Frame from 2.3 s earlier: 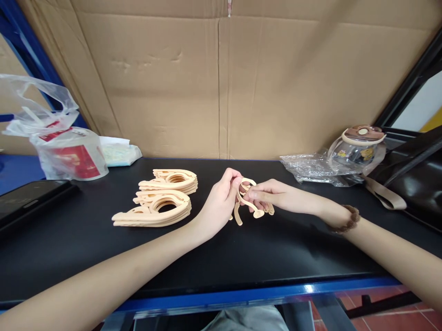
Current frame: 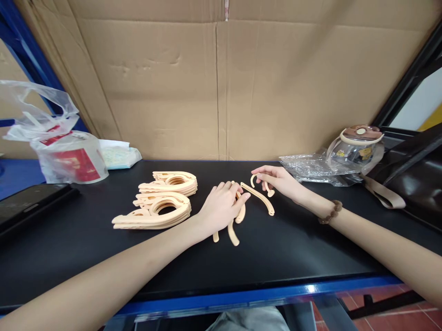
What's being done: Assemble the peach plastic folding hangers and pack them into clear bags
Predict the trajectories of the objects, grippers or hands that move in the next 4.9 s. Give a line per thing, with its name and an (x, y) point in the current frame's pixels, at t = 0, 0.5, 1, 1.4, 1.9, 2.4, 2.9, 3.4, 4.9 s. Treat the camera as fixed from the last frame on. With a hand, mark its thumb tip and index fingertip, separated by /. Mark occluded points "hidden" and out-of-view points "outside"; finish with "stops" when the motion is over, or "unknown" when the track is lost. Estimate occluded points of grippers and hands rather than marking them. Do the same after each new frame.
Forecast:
peach plastic hanger hook: (260, 178) (260, 177) (258, 173) (262, 178) (265, 177) (257, 179) (256, 167) (248, 178) (246, 185)
peach curved hanger arm: (241, 210) (235, 178) (255, 183) (253, 195) (245, 185) (251, 191) (226, 196) (226, 197) (221, 201)
left hand: (248, 193)/(242, 199) (243, 178)/(237, 166) (247, 190)/(255, 187) (252, 199)/(259, 207) (242, 188)/(249, 186) (251, 196)/(249, 198) (256, 205)/(238, 211) (263, 208)/(236, 216) (250, 208)/(234, 219)
right hand: (256, 176)/(252, 175) (257, 175)/(251, 172) (258, 175)/(251, 170) (262, 172)/(250, 176) (259, 170)/(255, 178) (257, 169)/(251, 183) (259, 177)/(249, 165) (256, 192)/(244, 176) (250, 198)/(246, 195)

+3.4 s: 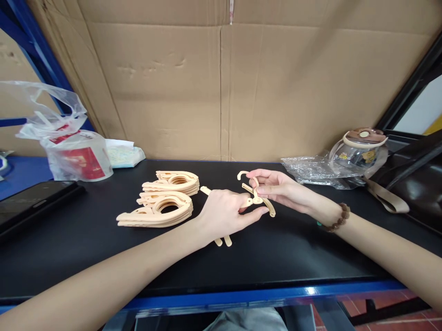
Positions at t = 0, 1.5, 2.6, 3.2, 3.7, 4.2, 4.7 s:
peach plastic hanger hook: (250, 179) (247, 186) (241, 168) (234, 171) (231, 171) (232, 172) (239, 177)
peach curved hanger arm: (228, 198) (223, 201) (223, 219) stops
peach curved hanger arm: (264, 200) (264, 200) (262, 198) (266, 187) (267, 170) (266, 200) (262, 198)
left hand: (265, 209)/(237, 216) (251, 209)/(235, 219) (252, 192)/(255, 190) (245, 188)/(250, 187) (240, 185)/(247, 186) (242, 185)/(247, 188) (247, 190)/(254, 192)
right hand: (258, 194)/(246, 177) (251, 199)/(248, 196) (254, 196)/(262, 192) (265, 185)/(255, 174) (261, 180)/(255, 180) (262, 206)/(264, 206) (263, 206)/(260, 208)

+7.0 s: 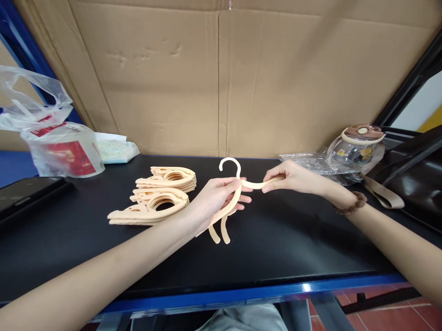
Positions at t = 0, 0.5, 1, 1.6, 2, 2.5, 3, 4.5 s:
peach plastic hanger hook: (234, 163) (244, 158) (263, 157) (287, 155) (283, 158) (274, 157) stops
peach curved hanger arm: (221, 213) (237, 179) (240, 174) (255, 176) (254, 174) (250, 180) (250, 183) (247, 178)
peach curved hanger arm: (261, 185) (267, 170) (310, 179) (321, 190) hidden hidden hidden hidden
small notched peach hanger extension: (213, 234) (213, 234) (213, 234) (243, 202) (225, 176) (227, 176) (228, 180) hidden
left hand: (245, 181)/(251, 183) (230, 185)/(238, 188) (239, 181)/(236, 172) (244, 209)/(238, 216) (227, 181)/(223, 183) (234, 182)/(221, 189) (242, 184)/(222, 189) (224, 173)/(222, 177)
right hand: (262, 191)/(268, 192) (263, 172)/(272, 172) (256, 181)/(243, 172) (259, 181)/(252, 176) (257, 180)/(253, 177) (254, 188)/(251, 185) (255, 191)/(251, 187) (254, 185)/(255, 182)

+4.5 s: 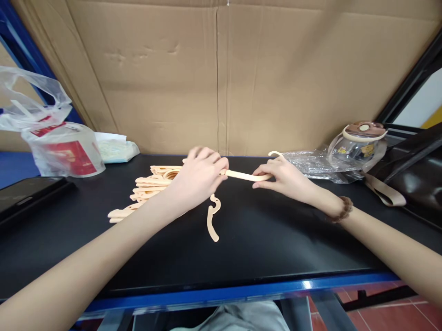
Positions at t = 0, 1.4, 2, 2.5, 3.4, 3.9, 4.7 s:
peach plastic hanger hook: (276, 154) (240, 166) (237, 166) (225, 160) hidden hidden (225, 189)
peach curved hanger arm: (246, 177) (232, 179) (223, 182) (213, 168) (214, 192) (206, 185) (202, 189)
peach curved hanger arm: hidden (266, 186) (264, 190) (249, 182) (236, 188) (248, 204) (248, 208)
small notched peach hanger extension: hidden hidden (213, 161) (207, 151) (213, 166) (216, 174) (212, 174)
small notched peach hanger extension: (211, 218) (211, 218) (211, 218) (211, 220) (273, 210) (273, 209) (268, 202)
left hand: (224, 171)/(222, 176) (220, 170)/(230, 171) (230, 163)/(228, 158) (218, 156)/(218, 156) (238, 174)/(233, 173) (239, 204)/(242, 205) (260, 211)/(248, 212)
right hand: (254, 183)/(255, 180) (248, 192)/(247, 185) (244, 197)/(242, 185) (226, 261)/(220, 238) (279, 202)/(270, 205) (278, 210)/(275, 214) (270, 207)/(255, 200)

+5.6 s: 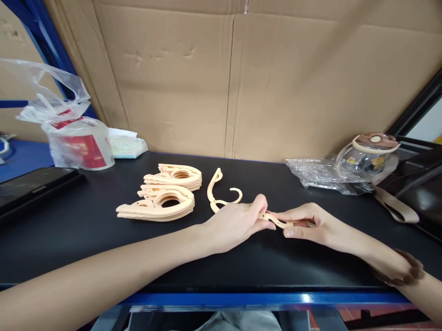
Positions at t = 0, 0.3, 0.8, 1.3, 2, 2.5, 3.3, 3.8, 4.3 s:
peach plastic hanger hook: (236, 194) (238, 196) (243, 196) (237, 191) (258, 192) (254, 198) (248, 210) hidden hidden
peach curved hanger arm: (210, 193) (212, 194) (216, 195) (207, 190) (224, 195) (219, 199) (261, 204) (270, 209) (163, 183)
peach curved hanger arm: (259, 217) (261, 220) (263, 224) (262, 217) (289, 227) (275, 222) (263, 227) (265, 235) (164, 205)
small notched peach hanger extension: (218, 176) (221, 178) (224, 180) (209, 177) (224, 188) (222, 194) hidden hidden hidden
small notched peach hanger extension: (285, 224) (290, 227) (299, 223) (292, 221) (308, 209) (282, 215) hidden hidden hidden
left hand: (272, 223)/(261, 219) (274, 229)/(263, 220) (276, 233)/(275, 225) (272, 223)/(270, 221) (259, 214)/(268, 221) (261, 218)/(266, 206) (260, 226)/(261, 196) (266, 247)/(262, 206) (173, 207)/(171, 184)
right hand: (282, 235)/(262, 222) (282, 241)/(262, 225) (289, 233)/(278, 233) (281, 214)/(278, 222) (294, 201)/(297, 202) (281, 227)/(271, 208) (279, 235)/(267, 205) (292, 208)/(284, 183) (287, 209)/(280, 200)

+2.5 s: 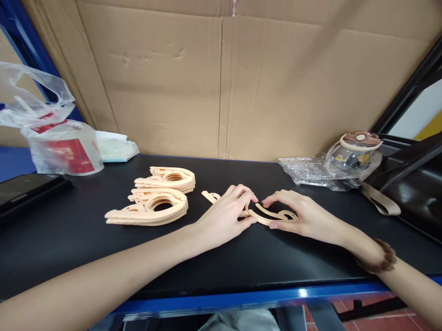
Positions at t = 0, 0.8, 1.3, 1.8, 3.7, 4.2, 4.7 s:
peach plastic hanger hook: (247, 199) (241, 211) hidden hidden hidden hidden hidden
peach curved hanger arm: (213, 200) (254, 204) (262, 209) (153, 187) hidden hidden hidden
peach curved hanger arm: (268, 222) (257, 227) (258, 235) (154, 210) hidden hidden hidden
clear plastic bag: (312, 171) (312, 171) (312, 171) (312, 171) (312, 171) (308, 172) (297, 162)
left hand: (254, 218)/(259, 206) (253, 226)/(254, 196) (259, 246)/(254, 206) (164, 211)/(161, 188) unknown
right hand: (274, 226)/(263, 208) (271, 234)/(260, 205) (283, 206)/(275, 183) (279, 208)/(273, 199) (282, 200)/(278, 192) (315, 176)/(307, 173) (308, 168)/(299, 162)

